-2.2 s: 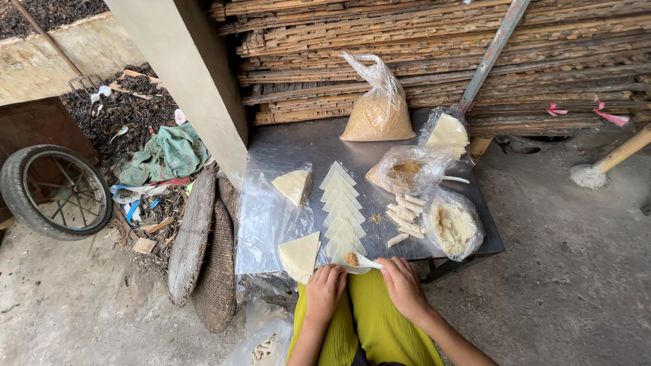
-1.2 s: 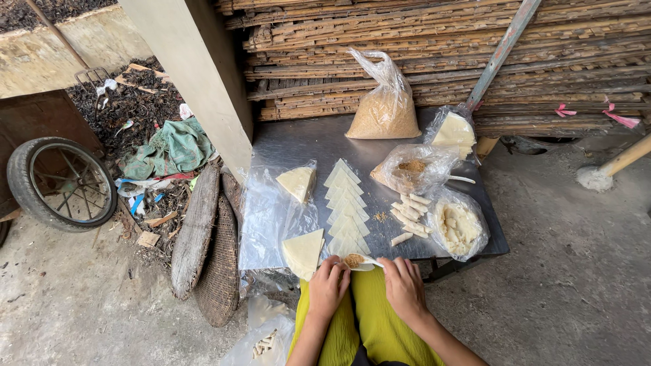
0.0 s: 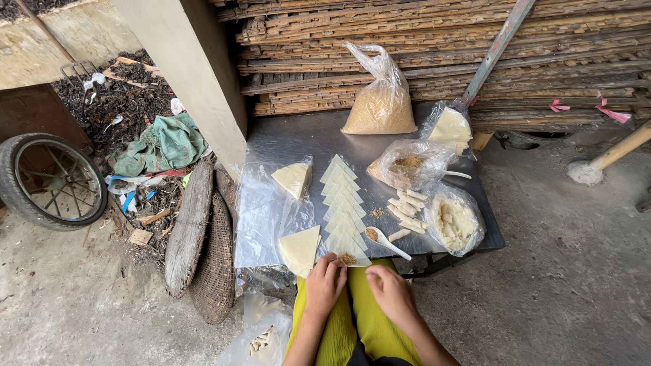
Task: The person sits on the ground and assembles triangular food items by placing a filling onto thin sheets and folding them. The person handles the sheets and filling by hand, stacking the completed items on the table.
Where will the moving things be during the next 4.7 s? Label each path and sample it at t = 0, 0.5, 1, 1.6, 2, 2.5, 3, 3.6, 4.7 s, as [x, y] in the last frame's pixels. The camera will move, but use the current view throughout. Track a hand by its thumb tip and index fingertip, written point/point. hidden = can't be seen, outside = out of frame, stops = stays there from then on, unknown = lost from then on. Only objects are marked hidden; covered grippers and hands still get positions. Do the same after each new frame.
left hand: [345, 268]/[340, 264] [344, 270]/[340, 264] [345, 270]/[343, 264] [344, 270]/[343, 265] [343, 267]/[341, 263] [340, 256]/[339, 250] [344, 262]/[344, 253] [340, 253]/[341, 251] [341, 249]/[340, 246]
right hand: [371, 275]/[372, 269] [362, 274]/[366, 258] [358, 274]/[363, 255] [353, 275]/[357, 253] [351, 272]/[350, 253] [348, 251]/[347, 246] [349, 247]/[353, 244] [349, 249]/[349, 242] [348, 249]/[347, 242]

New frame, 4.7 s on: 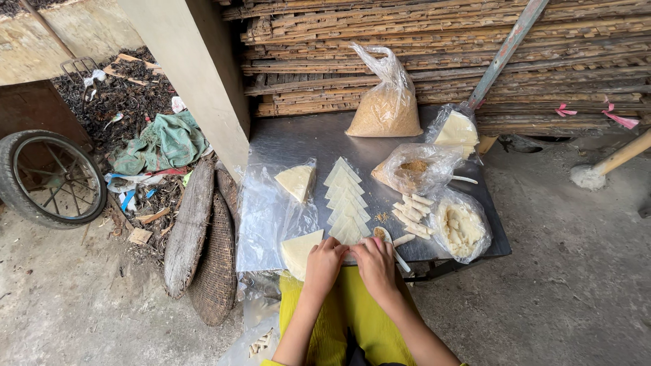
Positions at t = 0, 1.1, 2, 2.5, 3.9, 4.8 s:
white plastic spoon: [388, 240] [388, 240] [388, 240] [389, 240] [354, 240] [431, 164]
thin triangular wrapper sheet: [349, 253] [344, 245] [419, 219] hidden hidden hidden
thin triangular wrapper sheet: [348, 235] [348, 235] [348, 235] [348, 235] [349, 249] [352, 244]
left hand: [346, 253]/[346, 249] [340, 250]/[337, 245] [343, 256]/[339, 253] [336, 258]/[328, 243] [337, 254]/[336, 249] [336, 260]/[337, 250]
right hand: [353, 254]/[353, 246] [352, 246]/[348, 231] [410, 232]/[416, 214] [397, 253]/[401, 243] [371, 248]/[364, 242] [446, 171]/[441, 166]

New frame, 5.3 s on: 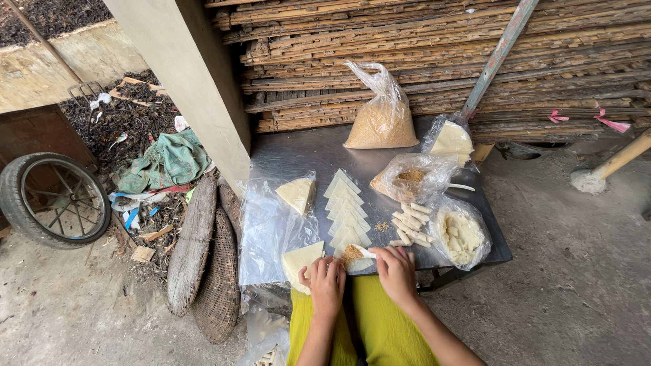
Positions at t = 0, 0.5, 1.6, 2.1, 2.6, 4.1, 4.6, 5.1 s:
white plastic spoon: [363, 251] [364, 252] [382, 240] stops
thin triangular wrapper sheet: [355, 260] [355, 261] [355, 257] [355, 257] [355, 257] [349, 249] stops
left hand: [340, 268]/[339, 261] [341, 267]/[340, 260] [344, 268]/[346, 251] [342, 268]/[347, 258] [345, 269]/[346, 263] [346, 252]/[347, 247] stops
right hand: [378, 255]/[372, 249] [380, 260]/[374, 249] [397, 253]/[398, 246] [390, 260]/[400, 248] [365, 263]/[368, 261] [353, 250]/[355, 247] stops

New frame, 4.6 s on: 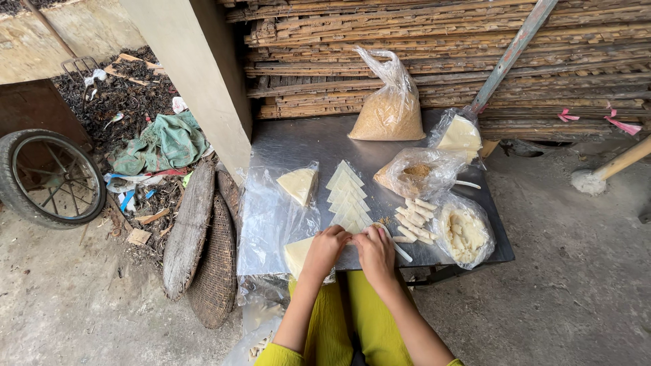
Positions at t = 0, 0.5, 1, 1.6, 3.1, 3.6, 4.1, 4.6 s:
thin triangular wrapper sheet: [352, 240] [353, 239] [352, 239] [350, 240] [345, 238] [388, 211] [394, 219] [394, 219]
thin triangular wrapper sheet: [352, 226] [352, 226] [352, 226] [352, 226] [352, 226] [352, 226] [358, 232] [359, 238]
left hand: [347, 240]/[349, 236] [348, 242]/[348, 236] [348, 239]/[349, 232] [348, 236]/[348, 231] [338, 235]/[336, 227] [336, 243]/[336, 235] [341, 246]/[349, 233] [350, 248]/[349, 246]
right hand: [357, 241]/[357, 236] [355, 240]/[355, 234] [356, 237]/[353, 231] [354, 238]/[355, 229] [352, 234]/[350, 226] [390, 217]/[394, 215] [397, 257]/[405, 244] [416, 251]/[414, 247]

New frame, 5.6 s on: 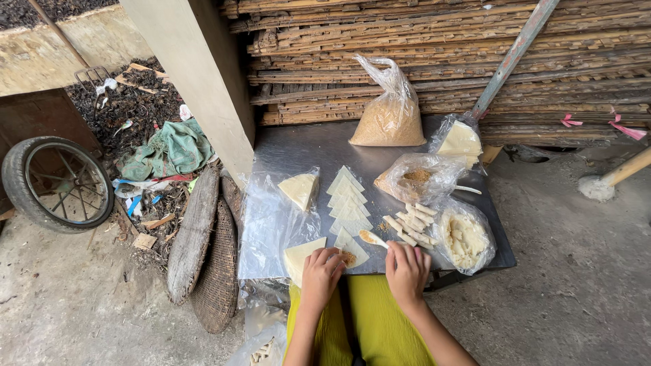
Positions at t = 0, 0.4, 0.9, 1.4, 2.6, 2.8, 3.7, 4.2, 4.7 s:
left hand: [342, 266]/[343, 254] [341, 269]/[344, 253] [343, 270]/[344, 258] [340, 253]/[339, 250] [345, 261]/[345, 258] stops
right hand: [388, 248]/[391, 242] [378, 254]/[388, 239] [352, 264]/[354, 249] [349, 252]/[349, 249] [351, 268]/[353, 256] [352, 259]/[352, 256] [350, 257]/[349, 249] [349, 260]/[350, 250] [351, 263]/[352, 251]

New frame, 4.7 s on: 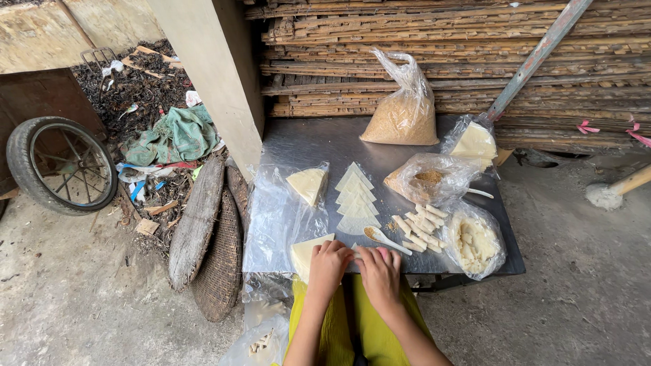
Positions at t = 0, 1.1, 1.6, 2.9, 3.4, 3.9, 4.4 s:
white plastic spoon: [382, 238] [382, 238] [382, 238] [431, 174] [405, 208] [365, 223] [396, 207]
thin triangular wrapper sheet: [355, 252] [358, 242] [403, 239] hidden hidden hidden hidden
left hand: [350, 258]/[351, 253] [351, 245]/[354, 230] [342, 234]/[343, 227] [343, 229]/[346, 224] [343, 231]/[346, 228] [349, 229]/[349, 227] [355, 232]/[357, 216]
right hand: [357, 261]/[359, 249] [360, 247]/[364, 236] [393, 247]/[401, 239] [443, 179]/[442, 178] [421, 220]/[421, 214] [386, 237]/[381, 226] [403, 221]/[414, 203]

